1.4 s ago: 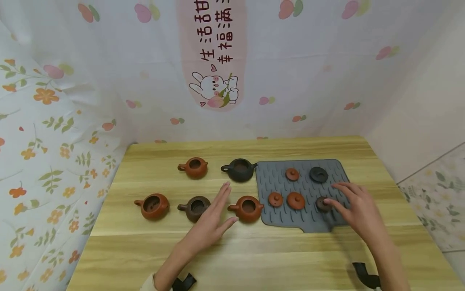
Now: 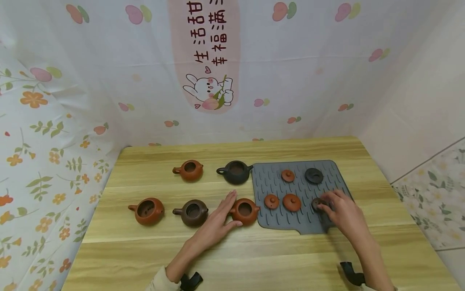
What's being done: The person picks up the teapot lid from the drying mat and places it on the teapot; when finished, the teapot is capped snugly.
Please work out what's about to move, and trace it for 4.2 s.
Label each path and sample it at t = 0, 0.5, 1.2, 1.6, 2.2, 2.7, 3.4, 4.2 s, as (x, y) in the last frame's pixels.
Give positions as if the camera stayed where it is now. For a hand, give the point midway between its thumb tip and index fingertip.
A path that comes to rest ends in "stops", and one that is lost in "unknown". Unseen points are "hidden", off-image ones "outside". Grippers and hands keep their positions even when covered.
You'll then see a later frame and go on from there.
dark brown teapot lid: (319, 205) (319, 205) (319, 204) (319, 205) (317, 201) (299, 197) (262, 202) (246, 206)
right hand: (323, 206) (324, 207) (324, 207) (324, 206) (323, 203) (305, 200) (265, 204) (251, 206)

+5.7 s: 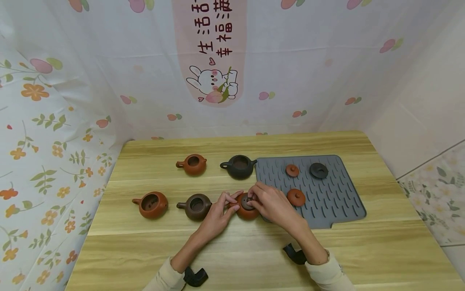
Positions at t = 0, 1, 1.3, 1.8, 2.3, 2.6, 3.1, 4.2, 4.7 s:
dark brown teapot lid: (248, 203) (244, 198) (240, 199) (233, 201) (229, 201) (224, 201) (208, 203) (195, 205) (194, 205)
left hand: (240, 207) (220, 199) (183, 197) (186, 200) (190, 201) stops
right hand: (252, 203) (248, 200) (243, 201) (237, 201) (231, 201) (227, 200) (211, 203) (198, 203) (196, 204)

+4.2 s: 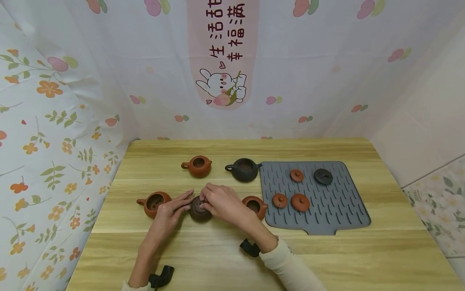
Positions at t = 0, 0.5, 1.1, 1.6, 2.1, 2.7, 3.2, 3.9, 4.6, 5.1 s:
left hand: (195, 203) (195, 203) (195, 203) (195, 203) (194, 203) (204, 189) (237, 199) (249, 208) stops
right hand: (203, 204) (201, 205) (202, 204) (202, 205) (216, 198) (295, 182) (311, 186) (314, 191) (304, 203) (305, 204)

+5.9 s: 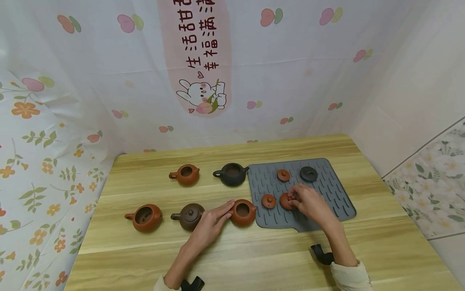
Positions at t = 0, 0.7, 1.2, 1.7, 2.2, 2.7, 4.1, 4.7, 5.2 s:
large red clay teapot lid: (288, 200) (278, 197) (271, 197) (264, 199) (253, 203) (247, 206) (242, 208) (240, 207) (235, 208)
right hand: (292, 202) (282, 197) (275, 197) (268, 200) (257, 204) (251, 205) (245, 208) (243, 208) (239, 209)

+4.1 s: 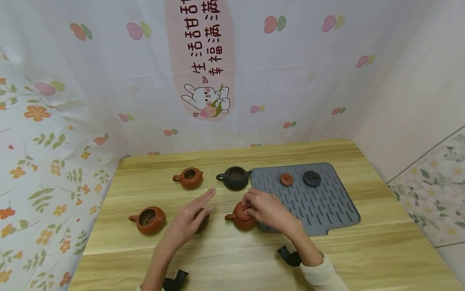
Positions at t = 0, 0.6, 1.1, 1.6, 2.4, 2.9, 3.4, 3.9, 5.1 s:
large red clay teapot lid: (245, 211) (243, 210) (238, 211) (232, 213) (195, 216) (163, 221) (149, 218) stops
left hand: (213, 201) (143, 208) (144, 216) stops
right hand: (247, 211) (246, 211) (241, 212) (234, 213) (196, 214) (165, 220) (151, 215) (146, 214) (148, 214)

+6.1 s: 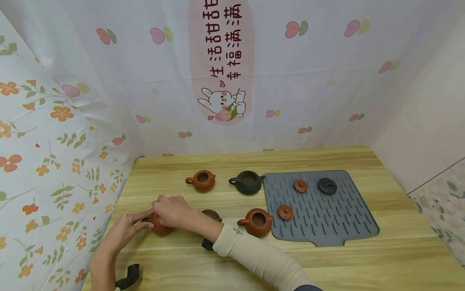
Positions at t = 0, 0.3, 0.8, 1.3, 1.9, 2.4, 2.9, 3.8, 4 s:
right hand: (161, 214) (161, 215) (161, 216) (162, 216) (162, 216) (189, 199) (274, 182) (301, 197) (298, 199)

